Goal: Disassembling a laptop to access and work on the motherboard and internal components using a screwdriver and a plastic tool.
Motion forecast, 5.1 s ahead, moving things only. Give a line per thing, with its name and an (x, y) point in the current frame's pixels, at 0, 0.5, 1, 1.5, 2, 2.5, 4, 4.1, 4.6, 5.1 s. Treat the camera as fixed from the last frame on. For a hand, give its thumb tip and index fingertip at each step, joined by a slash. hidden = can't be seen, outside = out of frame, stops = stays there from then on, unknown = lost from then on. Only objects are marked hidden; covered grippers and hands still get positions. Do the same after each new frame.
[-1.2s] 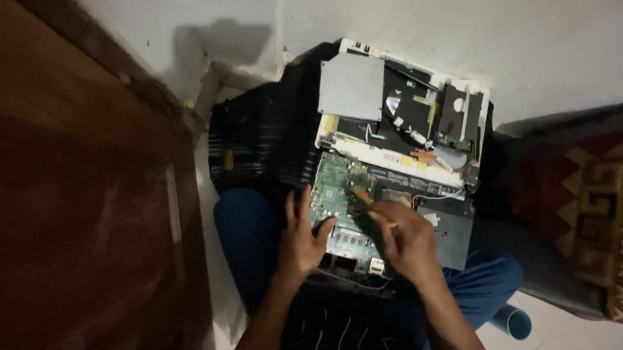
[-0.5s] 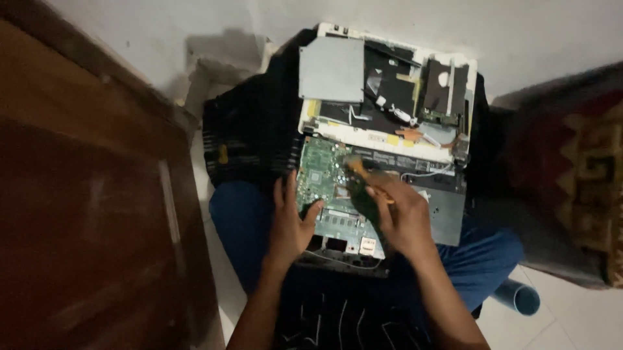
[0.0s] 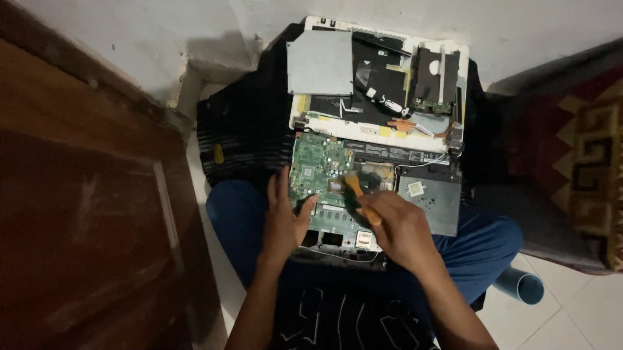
small orange-handled brush: (362, 199) (362, 211) (381, 219) (427, 211) (405, 241) (400, 257) (362, 238) (357, 237) (337, 229) (311, 218)
left hand: (315, 197)/(285, 165) (316, 196)/(284, 168) (318, 195)/(287, 165) (320, 193)/(287, 165) (315, 195)/(287, 166) (315, 193)/(285, 165) (311, 194)/(284, 166) (311, 194)/(284, 167) (277, 188)/(284, 169) (272, 194)/(283, 177)
right hand: (365, 210)/(358, 209) (363, 224)/(358, 214) (381, 232)/(377, 224) (428, 220)/(422, 209) (405, 259)/(402, 247) (400, 272)/(399, 263) (362, 253)/(358, 243) (360, 249)/(356, 239) (344, 236)/(338, 232) (315, 227)/(309, 221)

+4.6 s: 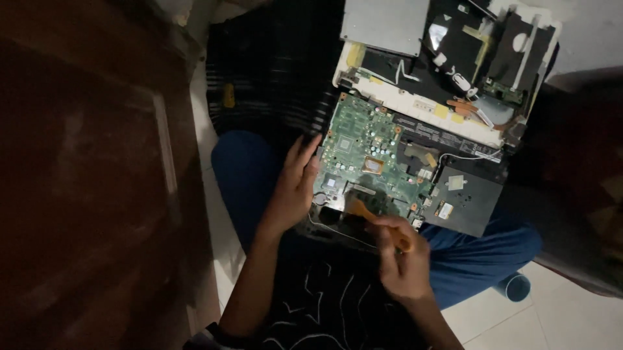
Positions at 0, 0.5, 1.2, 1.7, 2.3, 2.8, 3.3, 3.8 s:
small orange-handled brush: (376, 221) (350, 203) (382, 154) (408, 180) (441, 220) (466, 238) (481, 211) (442, 182)
left hand: (313, 160)/(320, 136) (306, 167)/(317, 145) (339, 188)/(316, 141) (338, 188)/(317, 145) (340, 189)/(316, 145) stops
right hand: (384, 230)/(375, 223) (352, 214)/(346, 206) (386, 158)/(379, 152) (413, 186)/(409, 178) (450, 225)/(440, 215) (470, 241)/(462, 232) (484, 213)/(480, 207) (455, 190)/(449, 180)

